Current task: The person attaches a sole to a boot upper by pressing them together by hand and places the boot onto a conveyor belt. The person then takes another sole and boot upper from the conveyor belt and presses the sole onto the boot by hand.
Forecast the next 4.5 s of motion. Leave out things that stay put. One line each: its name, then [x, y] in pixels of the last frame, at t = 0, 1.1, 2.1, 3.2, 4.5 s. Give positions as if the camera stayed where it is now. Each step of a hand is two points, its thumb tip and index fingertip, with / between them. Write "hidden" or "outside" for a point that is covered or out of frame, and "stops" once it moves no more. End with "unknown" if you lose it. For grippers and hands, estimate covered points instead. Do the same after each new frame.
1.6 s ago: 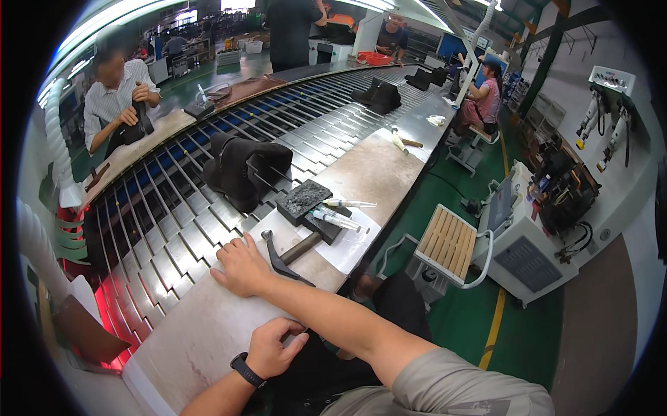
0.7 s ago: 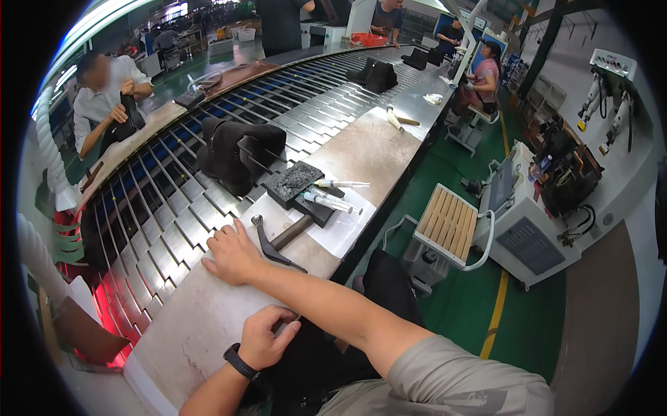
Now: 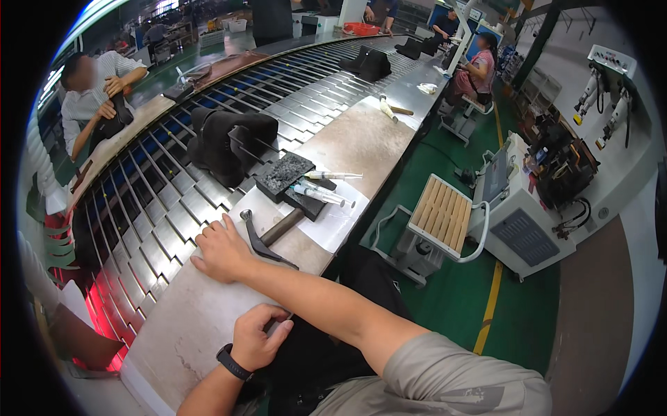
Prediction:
left hand: [288, 321]/[284, 315] [297, 305]/[292, 298] unknown
right hand: [194, 257]/[202, 240] [206, 243]/[211, 226] [202, 246]/[210, 232] [199, 250]/[208, 233] [197, 254]/[204, 237]

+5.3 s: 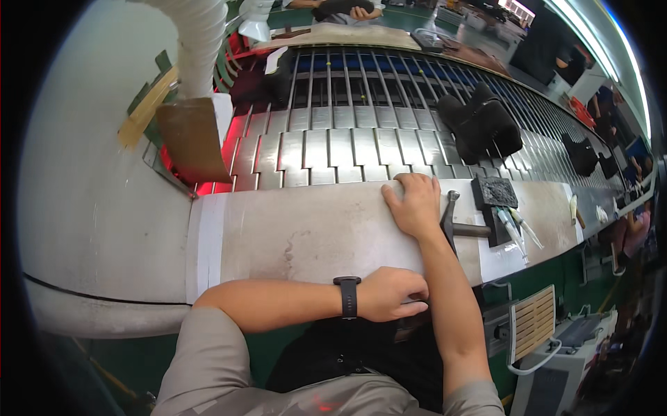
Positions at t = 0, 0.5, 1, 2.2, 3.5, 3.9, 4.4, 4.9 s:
black rubber sole: hidden hidden hidden [339, 127] [343, 260] [350, 264] stops
left hand: [422, 305]/[420, 295] [398, 255]/[397, 248] [233, 122]/[221, 123] [308, 149]/[306, 113] [354, 180]/[349, 176] [359, 186]/[352, 181] [362, 186]/[355, 180] [359, 181]/[354, 176]
right hand: [384, 187]/[397, 177] [384, 187]/[397, 176] [366, 187]/[381, 173] [384, 342]/[389, 342] [401, 299]/[406, 302] stops

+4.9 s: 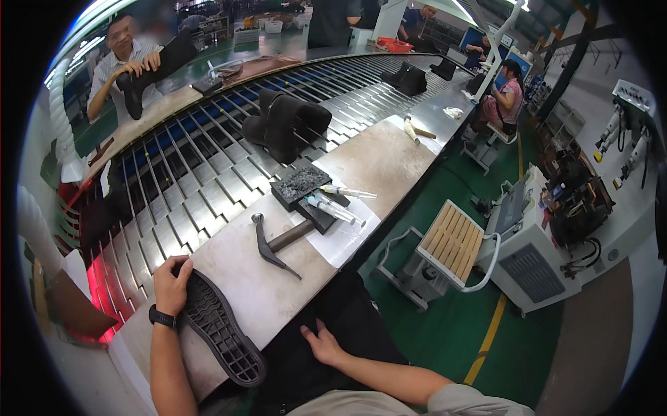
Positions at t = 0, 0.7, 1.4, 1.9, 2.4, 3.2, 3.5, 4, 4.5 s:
black rubber sole: [219, 328] [202, 317] stops
black suede boot upper: [106, 208] [106, 208] [103, 208] [92, 174] [302, 354] [333, 360] [331, 356] [337, 357] [329, 340]
left hand: [186, 259]/[184, 256] [162, 228]/[152, 227] [121, 191]/[103, 197] [105, 202]/[71, 196] [310, 405]/[243, 352] [310, 340]/[282, 309] [303, 337]/[263, 306] [302, 338]/[273, 315] [237, 326]/[224, 305]
right hand: [301, 323]/[318, 316] [319, 328]/[323, 317] [305, 342]/[305, 331] [303, 340]/[312, 317] [294, 342]/[276, 330] [333, 320]/[311, 335] [335, 311]/[316, 323] [313, 323]/[294, 333] [326, 312]/[303, 327]

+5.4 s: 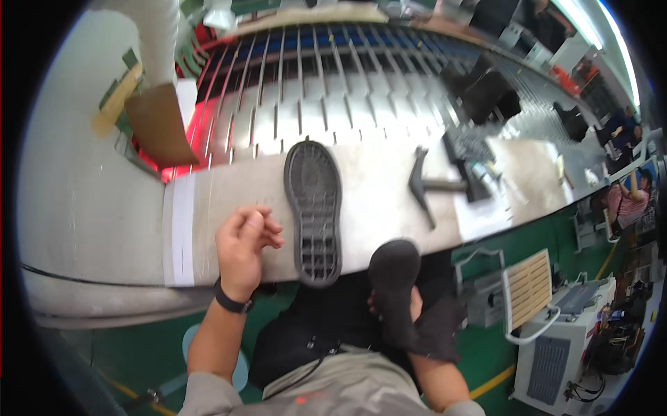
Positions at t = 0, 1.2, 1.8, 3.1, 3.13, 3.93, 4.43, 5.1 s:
black rubber sole: [315, 212] [317, 247] [323, 285] [309, 284] [309, 285] [307, 276] [312, 282] [316, 275]
black suede boot upper: [401, 307] [394, 303] [403, 298] [398, 305] [398, 305] [365, 349] [350, 353] [351, 350]
left hand: [263, 223]/[272, 217] [296, 186]/[316, 175] [291, 201]/[328, 228] [244, 214]/[318, 213] [240, 220]/[318, 218] [286, 379]/[329, 232] [305, 371]/[337, 244] [318, 346]/[336, 240]
right hand: [410, 281]/[378, 282] [407, 278]/[377, 276] [415, 292]/[374, 297] [405, 287]/[364, 302] [404, 288]/[363, 305] [353, 321]/[323, 332] [335, 334]/[325, 333] [363, 319]/[327, 327]

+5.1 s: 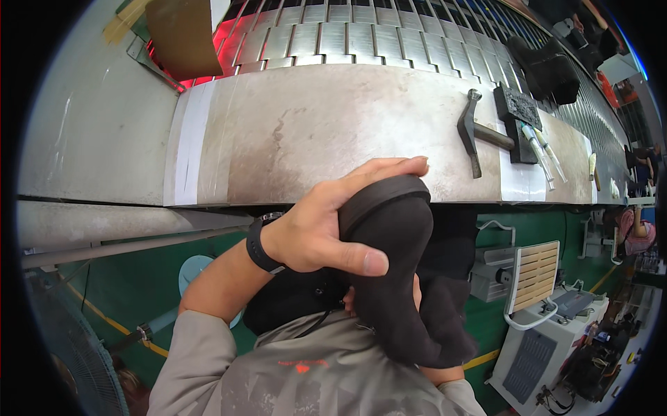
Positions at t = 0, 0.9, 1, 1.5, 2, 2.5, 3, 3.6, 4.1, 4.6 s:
black rubber sole: [375, 196] [405, 182] [403, 187] [416, 198] [428, 214] [430, 192] [494, 97] [486, 63] [474, 58] [460, 68]
black suede boot upper: [396, 291] [404, 277] [403, 279] [434, 270] [443, 281] [447, 283] [431, 164] [416, 133] [397, 126] [389, 125]
left hand: [384, 279]/[411, 155] [390, 212]/[400, 155] [401, 226]/[411, 155] [430, 247]/[457, 144] [442, 233]/[463, 175] [453, 245]/[456, 162] [476, 156]/[452, 26] [445, 128]/[418, 27] [438, 115]/[408, 23] [438, 98]/[414, 23]
right hand: [406, 257]/[358, 264] [393, 260]/[370, 264] [394, 256]/[366, 263] [398, 263]/[370, 279] [408, 268]/[382, 294] [430, 259]/[390, 271] [440, 157]/[458, 133] [482, 34]/[495, 17] [458, 38]/[480, 4] [449, 68]/[461, 42]

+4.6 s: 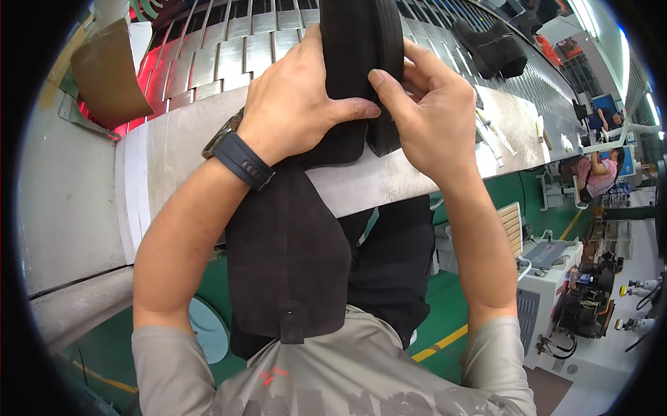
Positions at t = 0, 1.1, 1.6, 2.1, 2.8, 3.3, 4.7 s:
black rubber sole: [388, 68] [427, 103] [416, 68] [421, 104] [294, 178] [369, 87] [369, 79]
black suede boot upper: [318, 146] [342, 142] [333, 151] [329, 145] [283, 263] [280, 100] [284, 110]
left hand: [367, 104]/[332, 25] [373, 149]/[328, 35] [374, 142]/[329, 29] [376, 145]/[328, 33] [223, 129]/[255, 136] [328, 37]/[275, 4] [310, 86]/outside
right hand: [375, 72]/[386, 39] outside outside outside [363, 282]/[344, 185] [379, 131]/[352, 113] [425, 3]/outside

